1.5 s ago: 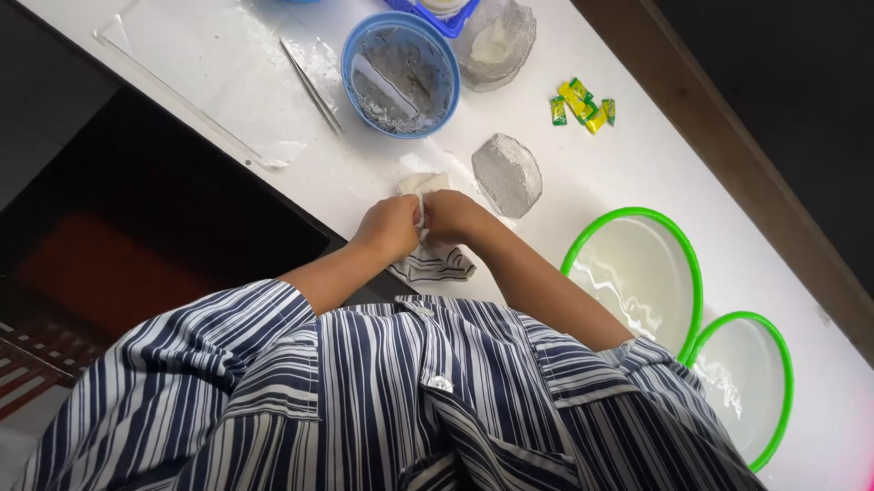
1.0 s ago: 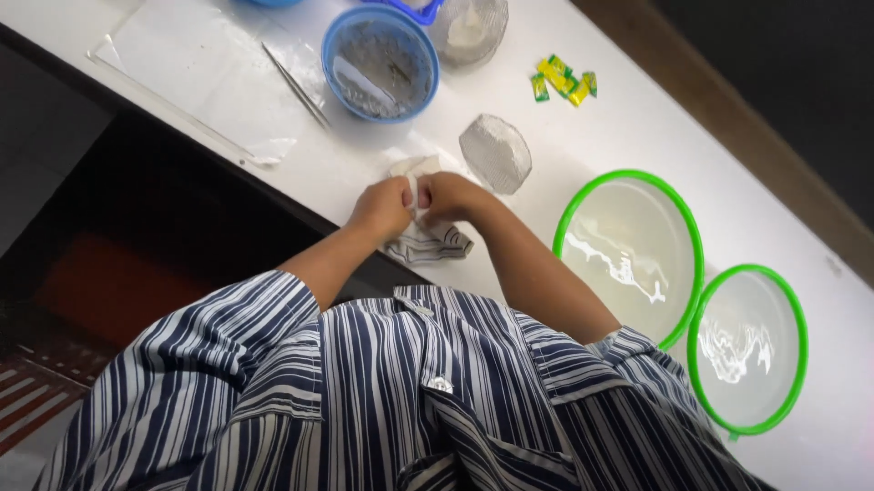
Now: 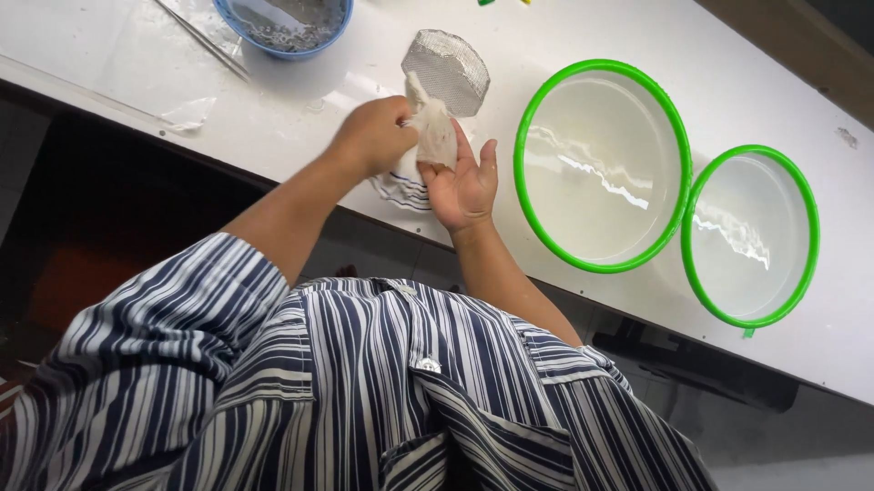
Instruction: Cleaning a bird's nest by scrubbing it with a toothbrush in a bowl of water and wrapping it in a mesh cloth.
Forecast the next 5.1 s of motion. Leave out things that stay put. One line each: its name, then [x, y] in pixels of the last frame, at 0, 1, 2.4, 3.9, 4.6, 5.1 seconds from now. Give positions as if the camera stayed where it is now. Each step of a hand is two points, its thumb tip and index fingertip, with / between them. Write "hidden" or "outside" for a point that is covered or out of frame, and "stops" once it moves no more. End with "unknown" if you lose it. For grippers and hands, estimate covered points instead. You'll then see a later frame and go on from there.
wire mesh wrap: [448, 68] [459, 30] outside hidden hidden hidden
wire mesh wrap: hidden hidden hidden hidden [492, 135] [412, 141]
whitish bird's nest: [433, 130] [508, 164] outside hidden hidden hidden
left hand: [414, 133]/[405, 134] [441, 40]/outside outside/[44, 28] [168, 78]/[193, 51] [462, 159]/[530, 126] [364, 122]/[407, 97]
right hand: [496, 140]/[452, 118] [585, 173]/[518, 140] outside unknown

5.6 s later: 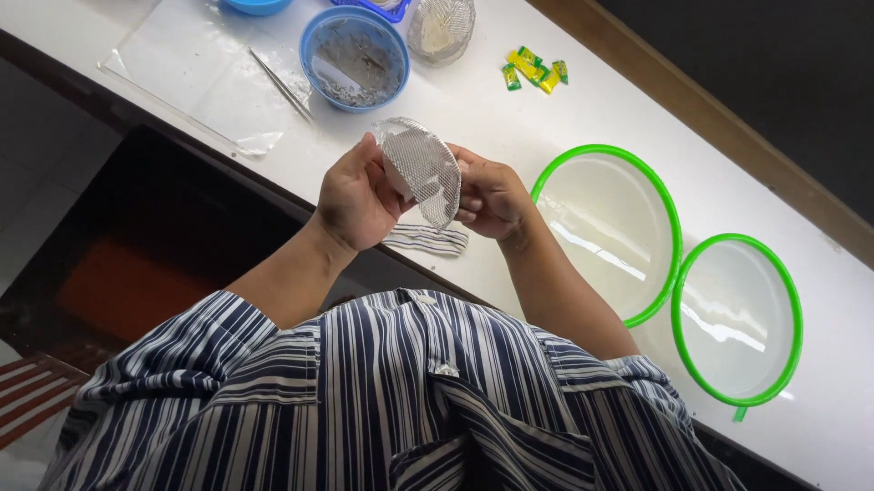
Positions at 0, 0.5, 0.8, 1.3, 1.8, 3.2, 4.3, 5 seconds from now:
wire mesh wrap: [421, 169] [495, 98] [487, 132] stops
whitish bird's nest: [412, 166] [390, 163] [481, 187] [610, 214] [552, 212] [550, 226] [547, 219] [542, 225]
green toothbrush: [740, 413] [740, 413] [740, 413] [715, 408] [701, 404] [577, 236] [589, 230] [555, 218]
left hand: [366, 134]/[407, 134] [384, 157]/[403, 138] [473, 181]/[496, 161] [603, 215]/[624, 194] [556, 214]/[567, 203] [550, 235]/[555, 219] [553, 212]/[559, 204] [548, 211]/[556, 206]
right hand: [462, 168]/[438, 150] [507, 121]/[508, 107] [586, 200]/[606, 177] [739, 377]/[750, 372] [709, 375]/[728, 377] [623, 263]/[607, 245] [627, 257]/[617, 237] [580, 255]/[585, 237]

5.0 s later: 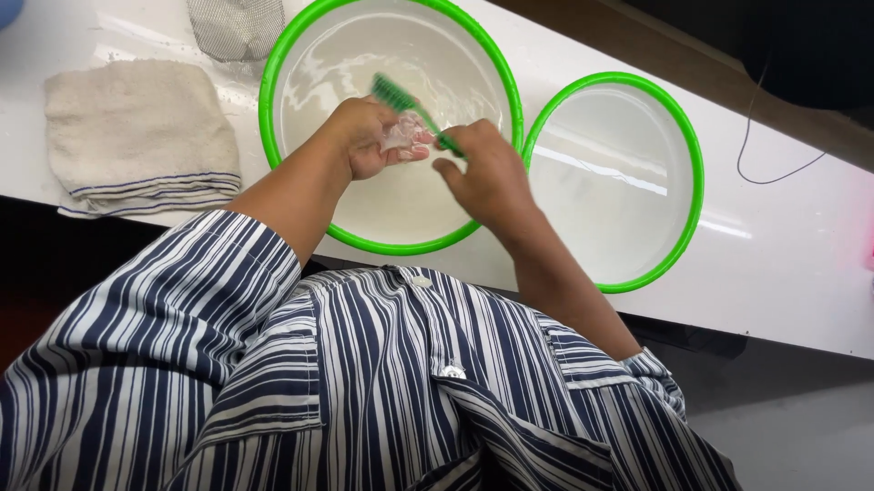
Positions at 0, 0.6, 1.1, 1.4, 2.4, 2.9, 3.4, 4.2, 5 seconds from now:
whitish bird's nest: [403, 134] [397, 115] [396, 113] [395, 122] [385, 100] [380, 97] [384, 98] [392, 109] [406, 124]
green toothbrush: [423, 119] [437, 76] [423, 78] [405, 97] [445, 134] [440, 128] [426, 148] [452, 133] [447, 136]
left hand: [402, 113]/[413, 103] [401, 100]/[411, 91] [403, 100]/[406, 87] [400, 104]/[409, 87] [398, 127]/[401, 87] [391, 118]/[396, 80] [395, 113]/[398, 81] [387, 123]/[407, 85] [393, 152]/[418, 104]
right hand: [439, 163]/[442, 139] [439, 128]/[446, 129] [434, 126]/[432, 124] [428, 132]/[420, 114] [489, 160]/[467, 137] [482, 164]/[455, 143] [472, 173]/[444, 156] [493, 169]/[467, 147] [486, 161]/[462, 146]

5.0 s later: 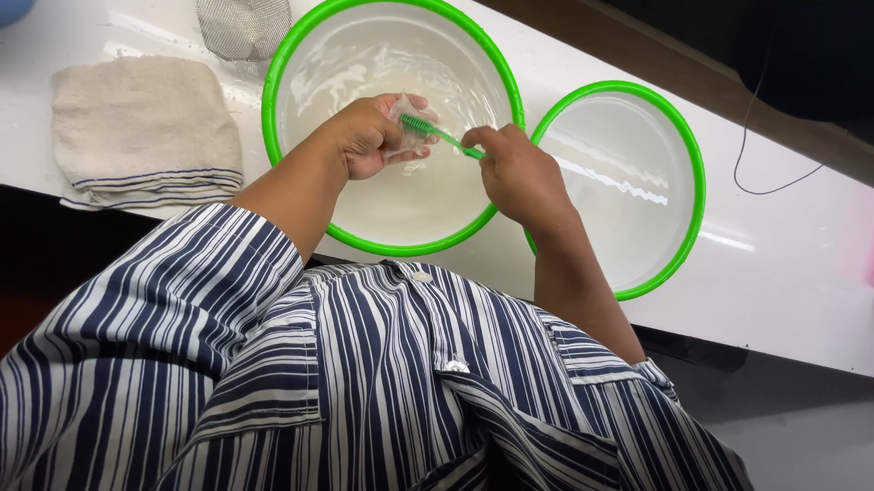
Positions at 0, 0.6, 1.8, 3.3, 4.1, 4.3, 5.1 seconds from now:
whitish bird's nest: [408, 125] [404, 127] [456, 111] [416, 107] [417, 118] [419, 99] [393, 129]
green toothbrush: [449, 139] [456, 100] [499, 121] [451, 104] [438, 108] [416, 126] [501, 101]
left hand: [395, 154]/[421, 106] [394, 153]/[421, 109] [357, 25]/[371, 13] [390, 97]/[414, 75] [395, 104]/[411, 71] [396, 97]/[412, 74] [400, 132]/[392, 102]
right hand: [487, 165]/[464, 149] [481, 139]/[471, 111] [494, 90]/[457, 65] [424, 144]/[429, 144] [424, 139]/[423, 123] [417, 140]/[421, 131] [476, 145]/[491, 109]

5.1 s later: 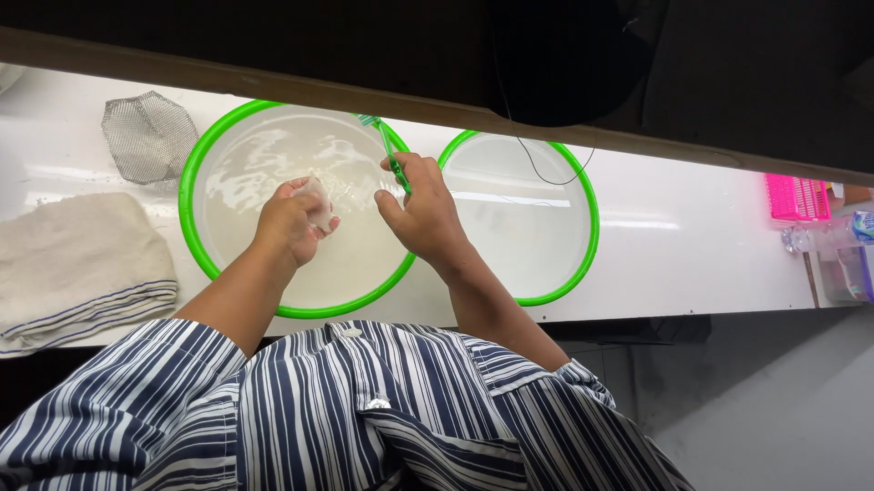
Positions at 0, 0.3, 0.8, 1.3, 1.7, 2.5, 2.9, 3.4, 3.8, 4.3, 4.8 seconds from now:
green toothbrush: [391, 157] [392, 157] [387, 156] [385, 157] [382, 157] [369, 192] [370, 191] [367, 189] [357, 180] [352, 195] [361, 167]
left hand: [321, 203]/[309, 180] [320, 212]/[311, 180] [329, 224]/[315, 187] [328, 211]/[313, 186] [320, 211]/[309, 174] [329, 212]/[326, 166] [332, 212]/[330, 171] [328, 212]/[328, 169] [327, 210]/[325, 169] [326, 213]/[322, 172] [320, 190]/[317, 173]
right hand: [381, 197]/[385, 165] [386, 201]/[387, 170] [386, 206]/[385, 176] [387, 207]/[384, 178] [402, 191]/[393, 166] [402, 203]/[382, 193] [408, 195]/[387, 184] [399, 196]/[381, 185] [389, 197]/[372, 185] [379, 201]/[361, 187] [396, 199]/[377, 170]

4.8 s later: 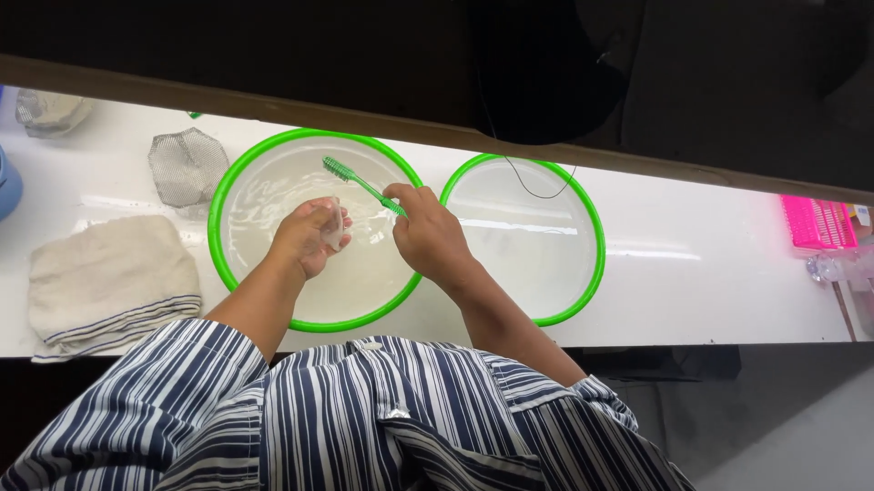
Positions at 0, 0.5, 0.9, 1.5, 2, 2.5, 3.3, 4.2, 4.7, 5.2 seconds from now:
whitish bird's nest: [332, 224] [325, 224] [328, 224] [327, 222] [325, 223] [324, 221] [329, 209] [331, 215] [329, 209] [319, 209]
green toothbrush: [373, 192] [380, 195] [378, 198] [375, 200] [371, 201] [370, 205] [379, 200] [356, 212] [364, 189] [348, 223]
left hand: [336, 215]/[334, 200] [322, 209]/[327, 198] [329, 218]/[329, 202] [329, 216]/[330, 201] [326, 213]/[329, 203] [321, 210]/[328, 200] [328, 202]/[326, 189] [328, 213]/[320, 198] [297, 189]/[322, 186] [259, 180]/[308, 183]
right hand: [404, 222]/[387, 195] [415, 229]/[398, 198] [412, 234]/[395, 204] [410, 236]/[392, 207] [407, 238]/[390, 208] [405, 239]/[388, 209] [415, 231]/[396, 201] [394, 236]/[376, 218] [397, 228]/[378, 201] [389, 248]/[370, 230]

